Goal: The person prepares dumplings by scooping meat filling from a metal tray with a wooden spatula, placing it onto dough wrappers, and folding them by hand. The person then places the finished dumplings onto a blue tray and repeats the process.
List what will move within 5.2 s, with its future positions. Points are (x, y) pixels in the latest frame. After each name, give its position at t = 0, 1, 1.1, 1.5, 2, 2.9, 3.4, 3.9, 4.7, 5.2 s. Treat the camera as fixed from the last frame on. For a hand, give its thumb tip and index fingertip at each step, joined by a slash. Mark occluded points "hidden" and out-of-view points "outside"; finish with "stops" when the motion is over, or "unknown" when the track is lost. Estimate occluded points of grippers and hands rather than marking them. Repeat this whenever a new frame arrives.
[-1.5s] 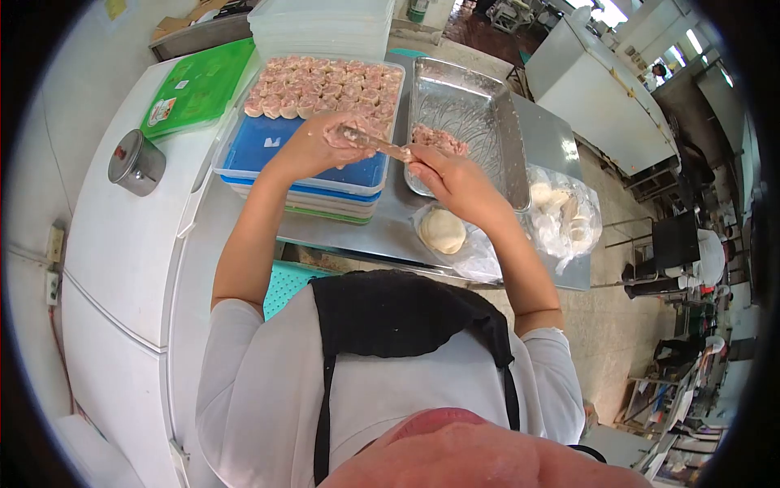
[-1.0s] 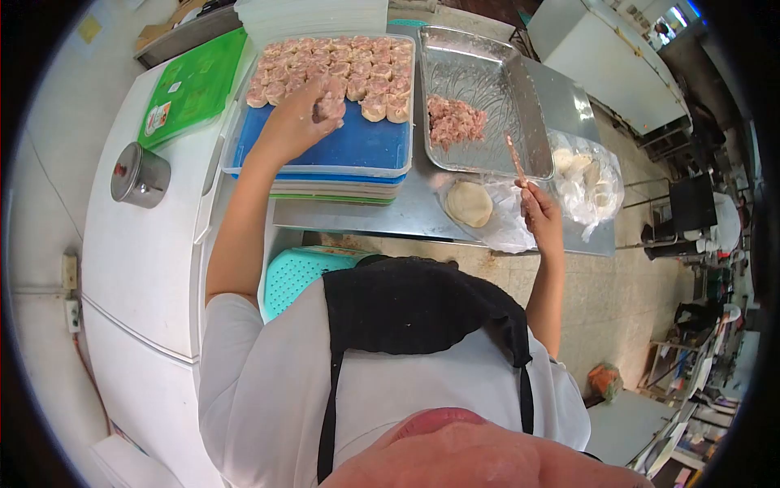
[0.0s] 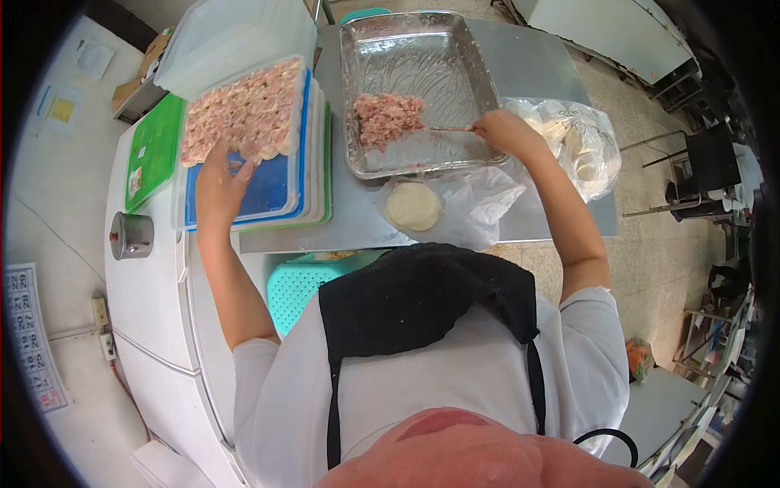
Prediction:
wooden spatula: (451, 128) (448, 145) (438, 120) (429, 155) (409, 130) (439, 101) (461, 107) (426, 101) (436, 110) (367, 142)
dumpling wrapper with meat filling: hidden (418, 203) (413, 202) (384, 210) (378, 162) (379, 117) (406, 114) (370, 130) (380, 129) (336, 143)
left hand: (258, 164)/(243, 136) (414, 189)/(408, 186) (404, 184)/(400, 182) (376, 194)/(380, 186) (355, 145)/(371, 140) (357, 86)/(373, 78) (436, 119)/(428, 69) (392, 129)/(382, 123) (407, 131)/(391, 113) (361, 160)/(346, 135)
right hand: (476, 128)/(482, 128) (470, 133)/(474, 131) (459, 120)/(463, 119) (458, 147)/(465, 148) (420, 129)/(420, 146) (465, 108)/(454, 101) (490, 110)/(475, 114) (456, 104)/(445, 96) (478, 113)/(469, 101) (420, 140)/(406, 121)

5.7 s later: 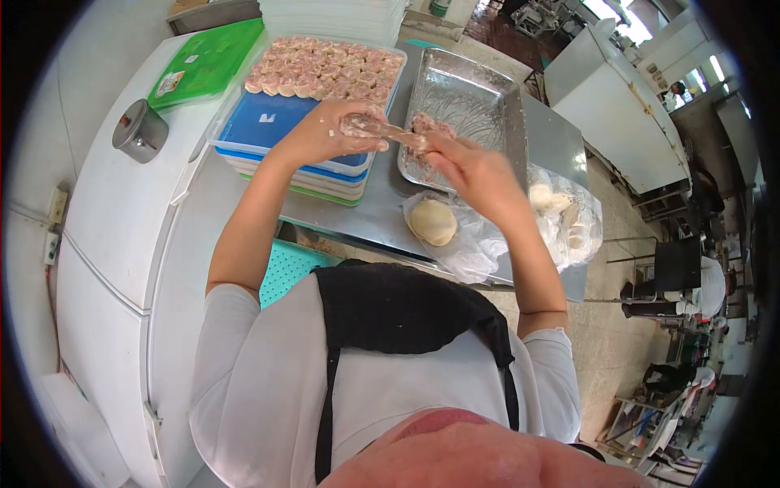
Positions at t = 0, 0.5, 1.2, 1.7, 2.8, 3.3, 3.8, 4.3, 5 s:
wooden spatula: (395, 133) (489, 167) (486, 165) (479, 181) (486, 190) (440, 175) (478, 153) (488, 147) (487, 145)
dumpling wrapper with meat filling: (358, 126) (288, 104) (314, 105) stops
dumpling wrapper with meat filling: hidden hidden hidden (452, 218) (433, 209) (435, 215) (443, 138) (457, 135) (455, 142)
left hand: (382, 147)/(382, 118) (290, 118)/(282, 79) (330, 112)/(329, 77) (448, 224)/(448, 210) (429, 199)/(431, 196) (438, 204)/(444, 204) (409, 110)/(445, 112) (439, 103)/(457, 108) (467, 153)/(459, 140)
right hand: (436, 155)/(432, 135) (496, 192)/(495, 183) (506, 168)/(516, 173) (497, 179)/(503, 183) (499, 182)/(506, 186) (454, 177)/(458, 184) (499, 168)/(497, 157) (511, 163)/(507, 150) (507, 156)/(498, 145)

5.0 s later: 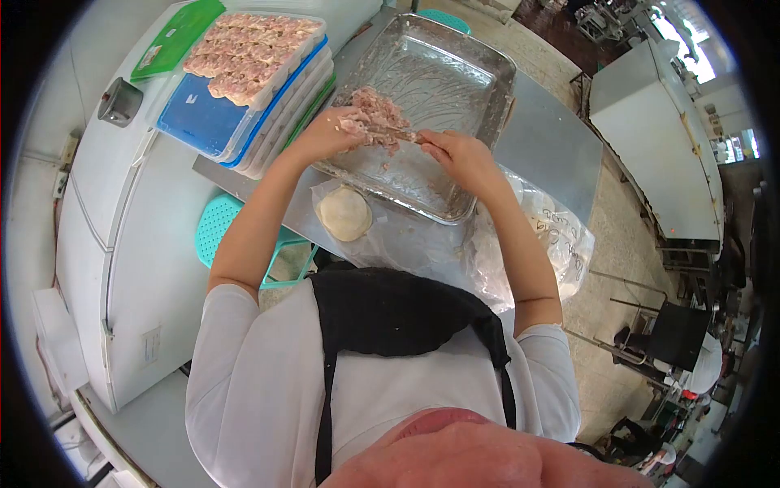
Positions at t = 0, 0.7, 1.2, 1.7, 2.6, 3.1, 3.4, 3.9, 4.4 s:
wooden spatula: (396, 133) (392, 146) (425, 148) (266, 120) (345, 138) (414, 146) (375, 180) (385, 178) (401, 138)
dumpling wrapper with meat filling: (355, 126) (358, 134) (317, 110) (243, 111) (199, 90) (202, 75) stops
round dough wrapper: hidden hidden hidden hidden hidden hidden (345, 218) (352, 214) (332, 184)
left hand: (368, 141)/(367, 123) (366, 152)/(377, 126) (322, 131)/(338, 93) (248, 136)/(256, 100) (202, 95)/(200, 56) (206, 110)/(215, 93) (341, 211)/(347, 204) (343, 217)/(344, 209) (321, 169)/(329, 168)
right hand: (422, 150)/(417, 134) (417, 164)/(416, 147) (440, 174)/(447, 165) (286, 151)/(299, 128) (342, 175)/(357, 162) (433, 153)/(452, 167) (389, 186)/(400, 189) (409, 174)/(419, 178) (406, 148)/(424, 155)

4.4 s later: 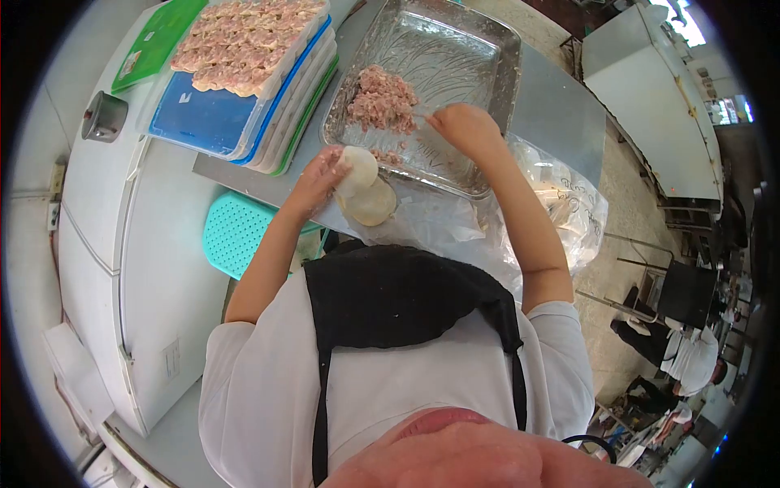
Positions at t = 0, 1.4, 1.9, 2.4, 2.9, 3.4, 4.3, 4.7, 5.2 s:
wooden spatula: (420, 116) (376, 148) (386, 154) (385, 157) (391, 122) (390, 160) (397, 155) (395, 141) (395, 127)
round dough wrapper: (356, 170) (315, 95) (317, 97) (311, 103) (363, 103) (345, 100) (344, 100) (344, 103) (368, 106)
left hand: (342, 154)/(349, 153) (301, 84)/(311, 68) (303, 89)/(310, 74) (303, 96)/(311, 80) (331, 74)/(360, 76) (336, 88)/(342, 77) (323, 83)/(344, 76) (313, 77)/(347, 74) (324, 70)/(380, 75)
right hand: (428, 126)/(445, 132) (390, 147)/(398, 152) (402, 150)/(413, 158) (397, 153)/(401, 152) (409, 137)/(409, 125) (422, 164)/(434, 169) (420, 155)/(432, 162) (412, 147)/(415, 154) (420, 152)/(422, 136)

